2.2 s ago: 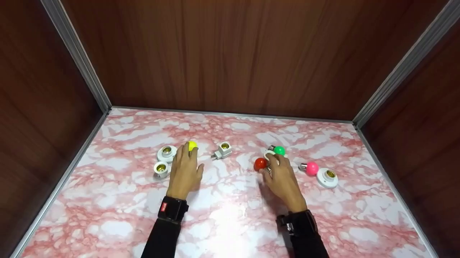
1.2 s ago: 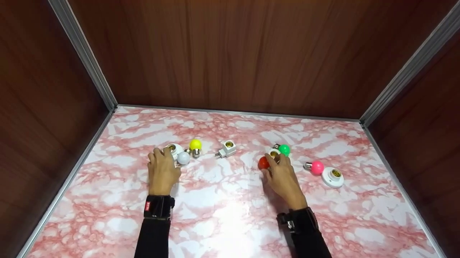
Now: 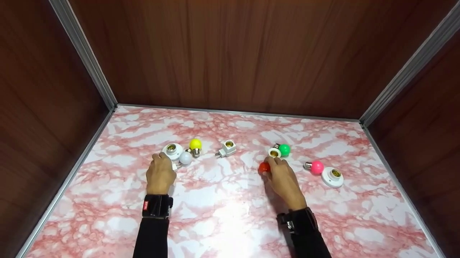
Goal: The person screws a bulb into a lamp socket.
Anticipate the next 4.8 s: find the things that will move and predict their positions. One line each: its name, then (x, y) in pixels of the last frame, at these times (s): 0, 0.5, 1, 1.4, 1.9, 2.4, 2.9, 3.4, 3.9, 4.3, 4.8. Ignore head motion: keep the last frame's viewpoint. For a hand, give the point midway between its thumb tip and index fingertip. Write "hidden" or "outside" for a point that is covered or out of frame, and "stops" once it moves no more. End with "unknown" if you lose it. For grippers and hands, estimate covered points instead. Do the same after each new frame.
red bulb: (264, 168) (266, 160) (272, 154) (272, 153) (271, 152) (264, 154) (259, 157) (255, 161) stops
small white plug-in socket: (174, 166) (175, 156) (190, 154) (209, 154) (217, 155) (226, 158) (232, 159) (235, 161) stops
left hand: (169, 163) (175, 154) (194, 149) (211, 151) (220, 153) (231, 155) (239, 156) (243, 158) stops
right hand: (268, 165) (270, 157) (277, 149) (274, 147) (276, 148) (269, 150) (264, 156) (260, 161) (258, 162) (258, 161) (258, 158)

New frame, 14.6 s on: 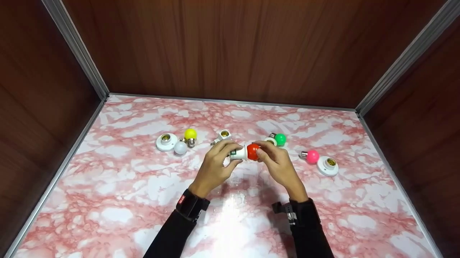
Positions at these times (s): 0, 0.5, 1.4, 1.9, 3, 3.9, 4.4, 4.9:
red bulb: (253, 152) (254, 152) (256, 159) (257, 162) (255, 166) stops
small white plug-in socket: (239, 153) (240, 154) (248, 168) (250, 171) (251, 174) stops
left hand: (245, 152) (247, 153) (233, 151) (205, 141) (171, 139) (173, 149) stops
right hand: (258, 145) (258, 146) (258, 154) (258, 158) (258, 164) (258, 164) (274, 156) (305, 151)

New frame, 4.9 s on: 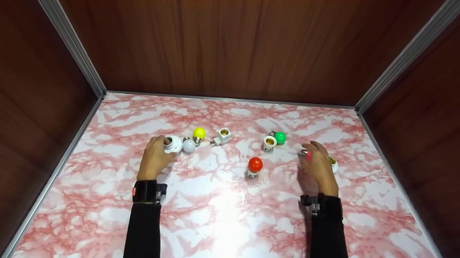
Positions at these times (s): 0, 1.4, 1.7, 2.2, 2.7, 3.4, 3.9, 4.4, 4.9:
round white lamp socket: (172, 144) (198, 131) (204, 135) (216, 133) (233, 135) (242, 137) (241, 138) (240, 139) (236, 140)
pink bulb: (309, 155) (295, 142) (291, 138) (282, 137) (266, 138) (260, 139) (259, 140) (257, 140) (254, 140)
left hand: (176, 147) (201, 131) (207, 134) (215, 129) (233, 130) (241, 129) (240, 131) (240, 135) (236, 130)
right hand: (305, 149) (297, 140) (293, 136) (283, 135) (267, 138) (261, 139) (260, 138) (260, 135) (258, 139)

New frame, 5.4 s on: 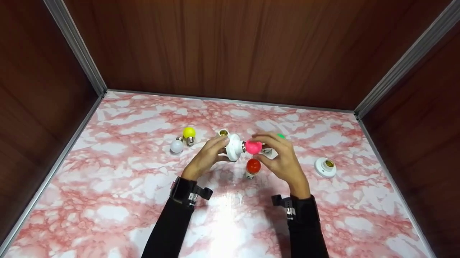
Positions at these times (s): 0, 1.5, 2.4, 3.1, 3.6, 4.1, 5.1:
right hand: (255, 146) (254, 144) (255, 146) (260, 140) (260, 138) (258, 144) (258, 141)

